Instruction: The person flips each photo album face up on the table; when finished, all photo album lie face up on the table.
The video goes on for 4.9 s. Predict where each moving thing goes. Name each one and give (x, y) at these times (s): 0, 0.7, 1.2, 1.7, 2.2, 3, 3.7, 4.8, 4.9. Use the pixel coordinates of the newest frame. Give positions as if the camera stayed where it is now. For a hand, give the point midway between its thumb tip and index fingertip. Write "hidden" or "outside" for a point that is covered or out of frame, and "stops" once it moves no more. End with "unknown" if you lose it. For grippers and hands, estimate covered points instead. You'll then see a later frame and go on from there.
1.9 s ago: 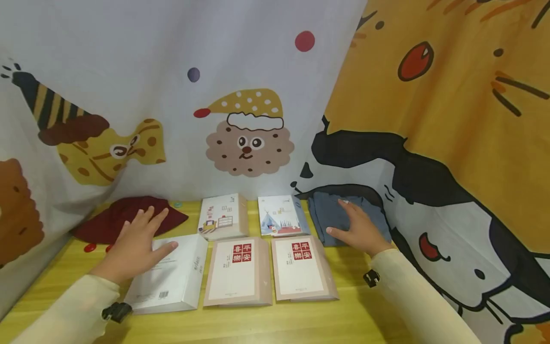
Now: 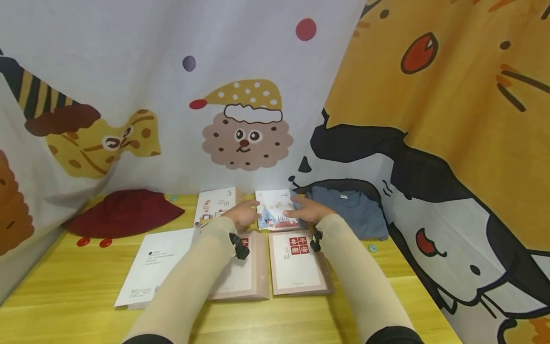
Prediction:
small photo album with blue tent illustration: (278, 209) (280, 207) (278, 208) (276, 209) (276, 205) (275, 199) (280, 198) (278, 210) (278, 210)
left hand: (262, 209) (267, 209) (264, 209) (263, 208) (265, 205) (265, 184) (274, 197) (261, 203) (259, 202)
right hand: (289, 205) (292, 206) (293, 210) (292, 211) (291, 211) (275, 197) (286, 189) (295, 209) (295, 208)

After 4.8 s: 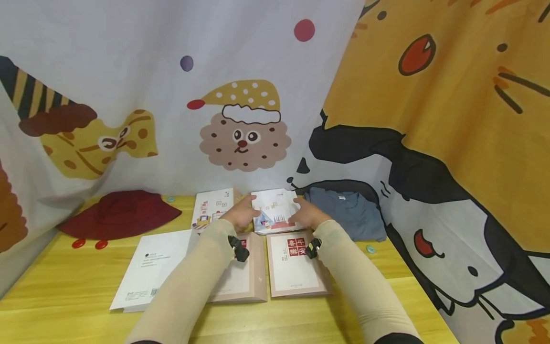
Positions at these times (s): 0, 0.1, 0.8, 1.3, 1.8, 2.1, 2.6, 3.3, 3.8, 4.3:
left hand: (259, 204) (257, 203) (212, 193) (195, 206) (198, 213) (195, 213) (197, 212) (199, 206) (202, 185) (210, 197)
right hand: (293, 210) (293, 209) (257, 199) (230, 207) (227, 209) (229, 212) (229, 213) (228, 210) (219, 201) (227, 203)

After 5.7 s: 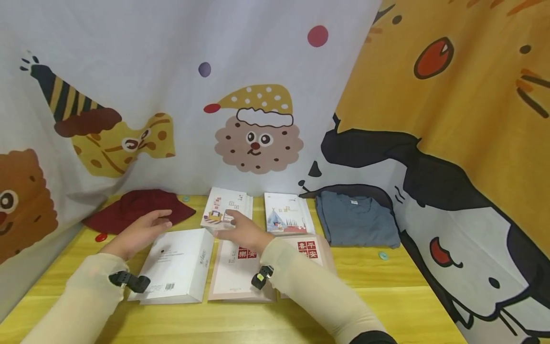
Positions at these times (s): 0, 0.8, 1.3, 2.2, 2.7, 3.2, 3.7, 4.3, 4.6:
left hand: (172, 218) (148, 259) (150, 262) (150, 235) (170, 247) (153, 251) (160, 247) (213, 256) (221, 258)
right hand: (220, 221) (186, 262) (183, 265) (179, 261) (185, 247) (193, 257) (202, 246) (255, 247) (260, 258)

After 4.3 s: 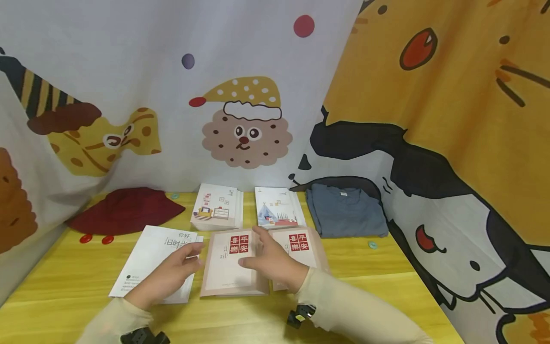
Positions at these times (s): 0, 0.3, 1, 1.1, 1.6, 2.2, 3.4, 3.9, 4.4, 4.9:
left hand: (204, 254) (212, 255) (219, 254) (219, 254) (217, 256) (216, 252) (225, 247) (220, 244) (258, 249) (277, 255)
right hand: (247, 243) (252, 253) (250, 255) (250, 256) (249, 257) (247, 257) (258, 247) (260, 242) (292, 240) (310, 252)

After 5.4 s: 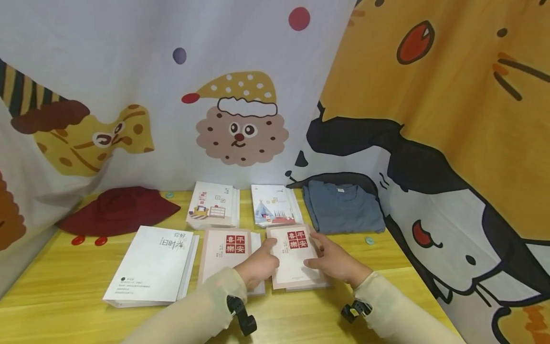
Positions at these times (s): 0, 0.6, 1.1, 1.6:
left hand: (277, 253) (282, 247) (290, 229) (299, 248)
right hand: (309, 248) (306, 251) (301, 243) (317, 240)

